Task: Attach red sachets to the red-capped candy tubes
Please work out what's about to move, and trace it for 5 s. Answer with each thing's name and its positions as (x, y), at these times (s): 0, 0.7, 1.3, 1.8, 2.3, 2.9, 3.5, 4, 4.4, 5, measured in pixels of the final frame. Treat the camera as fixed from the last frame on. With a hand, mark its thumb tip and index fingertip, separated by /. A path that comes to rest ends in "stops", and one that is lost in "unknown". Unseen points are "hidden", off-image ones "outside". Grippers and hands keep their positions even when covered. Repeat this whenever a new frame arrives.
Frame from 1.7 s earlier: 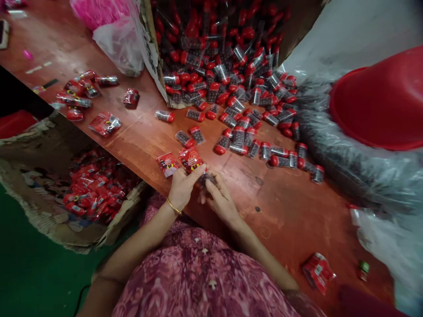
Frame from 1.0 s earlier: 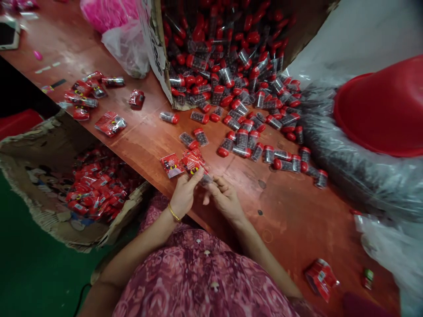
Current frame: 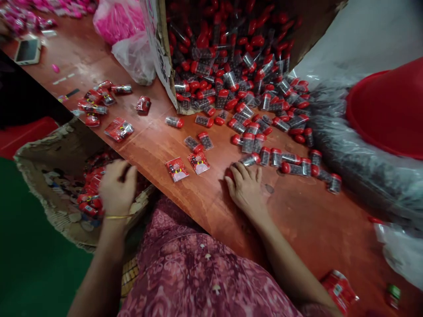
red printed sachet: (199, 162) (199, 162) (207, 157) (222, 156) (220, 167) (208, 176) (209, 176) (212, 179) (213, 180) (215, 175)
red-capped candy tube: (229, 175) hidden hidden (234, 184) (235, 183) (237, 182) (241, 193) (235, 200) (232, 203) (232, 193)
left hand: (137, 170)/(136, 164) (205, 164)/(205, 158) (205, 163)/(203, 154) (208, 166)/(206, 154) (223, 166)/(218, 173) (215, 174)/(207, 178) (217, 173)/(210, 179) (219, 176)/(212, 181) (219, 177)/(214, 182) (230, 185)/(220, 179)
right hand: (226, 176)/(228, 167) (217, 167)/(216, 163) (209, 158)/(208, 170) (227, 154)/(225, 163) (226, 168)/(221, 174) (247, 181)/(235, 170) (244, 201)/(245, 188) (239, 210)/(237, 196) (235, 212)/(234, 198) (229, 202)/(231, 187)

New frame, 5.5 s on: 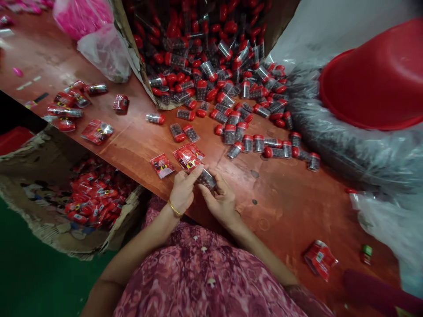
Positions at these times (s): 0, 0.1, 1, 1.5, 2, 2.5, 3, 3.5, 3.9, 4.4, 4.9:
red printed sachet: (192, 161) (195, 160) (211, 163) (217, 167) (215, 167) (216, 169) (209, 164) (221, 162) (233, 172) (223, 165) (220, 165)
red-capped candy tube: (206, 178) (206, 177) (209, 166) (214, 169) (213, 168) (215, 170) (208, 166) (220, 164) (231, 173) (221, 166) (219, 166)
left hand: (206, 166)/(206, 166) (207, 168)/(207, 168) (214, 171)/(214, 165) (215, 176)/(215, 163) (205, 177)/(208, 159) (204, 174)/(209, 167) (200, 175)/(203, 175) (217, 173)/(216, 173) (222, 173)/(227, 166) (215, 170)/(217, 165) (213, 170)/(213, 166)
right hand: (201, 184)/(204, 169) (201, 183)/(203, 168) (215, 170)/(209, 167) (220, 169)/(217, 173) (206, 175)/(209, 174) (206, 177)/(206, 174) (211, 167)/(210, 166) (221, 171)/(217, 166) (226, 174)/(223, 172) (219, 169)/(216, 168) (216, 169)/(215, 167)

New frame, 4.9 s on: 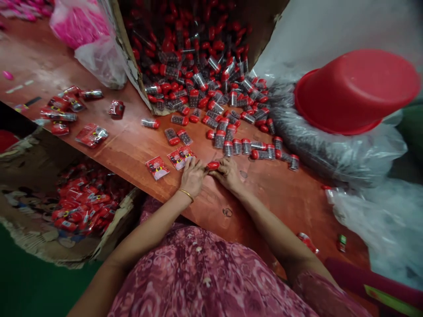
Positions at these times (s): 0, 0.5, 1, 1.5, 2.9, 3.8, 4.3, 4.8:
red printed sachet: (213, 166) (157, 172) hidden hidden hidden hidden hidden hidden
red-capped candy tube: (211, 167) (155, 174) hidden hidden hidden hidden hidden hidden
red printed sachet: (186, 156) (186, 156) (186, 156) (186, 156) (188, 159) (196, 170) (196, 164) (199, 160)
red-capped candy tube: (226, 150) (227, 149) (216, 158) (215, 156) (221, 165) (214, 178) (212, 178) (212, 173)
left hand: (206, 171)/(206, 167) (155, 180)/(153, 172) (171, 159)/(170, 155) (188, 152)/(188, 149) (190, 158)/(186, 163) (196, 163)/(193, 169) (204, 168)/(199, 166) (202, 162)/(206, 165)
right hand: (209, 170)/(208, 168) (222, 159)/(224, 149) (210, 169)/(212, 161) (206, 166)/(206, 160) (217, 169)/(218, 166) (209, 180)/(208, 180) (208, 181)/(206, 179) (211, 177)/(208, 172)

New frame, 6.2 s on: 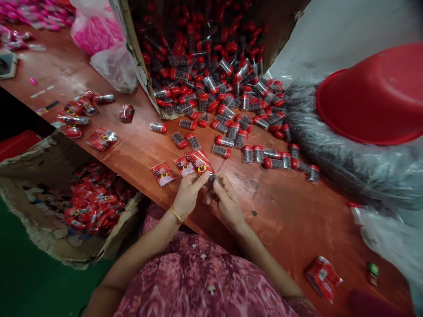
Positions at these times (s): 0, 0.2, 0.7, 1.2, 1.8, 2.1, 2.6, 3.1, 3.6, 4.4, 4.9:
red printed sachet: (201, 163) (199, 163) (190, 169) (82, 193) hidden hidden hidden hidden hidden hidden hidden
red-capped candy tube: (210, 180) (209, 179) (197, 173) (80, 198) hidden hidden hidden hidden hidden hidden hidden
red printed sachet: (192, 160) (192, 160) (192, 160) (192, 160) (192, 160) (198, 160) (199, 178) (196, 173) (202, 180) (199, 167) (201, 170)
red-capped candy tube: (247, 154) (247, 154) (238, 160) (231, 165) (221, 169) (225, 169) (225, 169) (222, 175) (221, 196) (213, 185) (215, 183)
red-capped candy tube: (258, 154) (258, 154) (258, 154) (241, 161) (233, 164) stops
red-capped candy tube: (273, 164) (273, 164) (273, 164) (260, 167) (252, 169) stops
left hand: (210, 172)/(212, 180) (210, 172)/(212, 178) (200, 175)/(203, 180) (99, 186)/(95, 180) (192, 162)/(192, 159) (195, 166)/(195, 157) (202, 176)/(198, 177) (198, 169)/(194, 172) (203, 174)/(201, 176) (208, 172)/(210, 180) (217, 177)/(216, 178)
right hand: (214, 182)/(212, 179) (217, 183)/(214, 184) (211, 170)/(209, 179) (232, 169)/(238, 158) (224, 175)/(223, 168) (197, 163)/(196, 166) (203, 179)/(199, 186) (221, 177)/(225, 178) (217, 198)/(217, 198) (211, 186)/(208, 188) (210, 187)/(210, 190)

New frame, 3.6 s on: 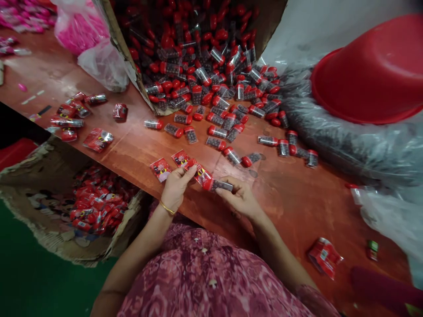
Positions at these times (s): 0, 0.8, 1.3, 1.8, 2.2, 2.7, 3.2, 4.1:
red printed sachet: (199, 173) (196, 160) (198, 163) (207, 164) (208, 170) (206, 168) (212, 169) (99, 190)
red-capped candy tube: (219, 186) (210, 176) (212, 174) (204, 166) (205, 171) (203, 169) (207, 170) (94, 191)
red-capped candy tube: (232, 156) (232, 156) (232, 156) (232, 156) (232, 156) (232, 156) (232, 156) (222, 157)
left hand: (199, 166)/(198, 169) (205, 164)/(208, 172) (214, 168)/(213, 169) (206, 172)/(209, 163) (208, 177)/(209, 168) (207, 175)/(209, 166) (207, 175)/(208, 166) (108, 198)/(107, 194)
right hand: (215, 189)/(216, 189) (208, 178)/(206, 180) (207, 178)/(208, 182) (211, 172)/(207, 164) (210, 174)/(206, 176) (211, 172)/(209, 175) (211, 171)/(213, 181) (224, 162)/(224, 153)

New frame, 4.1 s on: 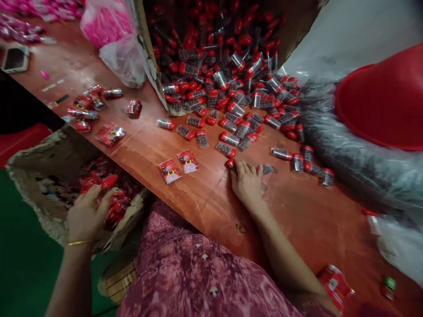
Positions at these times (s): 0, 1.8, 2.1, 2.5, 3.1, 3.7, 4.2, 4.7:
red printed sachet: (188, 162) (203, 160) (209, 161) (217, 173) (212, 171) (237, 188) (259, 191) (252, 194)
red-capped candy tube: (233, 165) hidden hidden (234, 174) (231, 175) (254, 209) (278, 217) (266, 215)
left hand: (115, 193)/(114, 189) (204, 164)/(204, 167) (212, 167)/(205, 179) (222, 177)/(218, 178) (212, 164)/(208, 169) (240, 182)/(234, 187) (263, 180)/(251, 186) (254, 185)/(249, 188)
right hand: (234, 170)/(235, 160) (210, 164)/(208, 170) (213, 166)/(211, 170) (222, 179)/(218, 185) (226, 179)/(232, 173) (246, 213)/(250, 199) (265, 221)/(273, 208) (256, 217)/(263, 205)

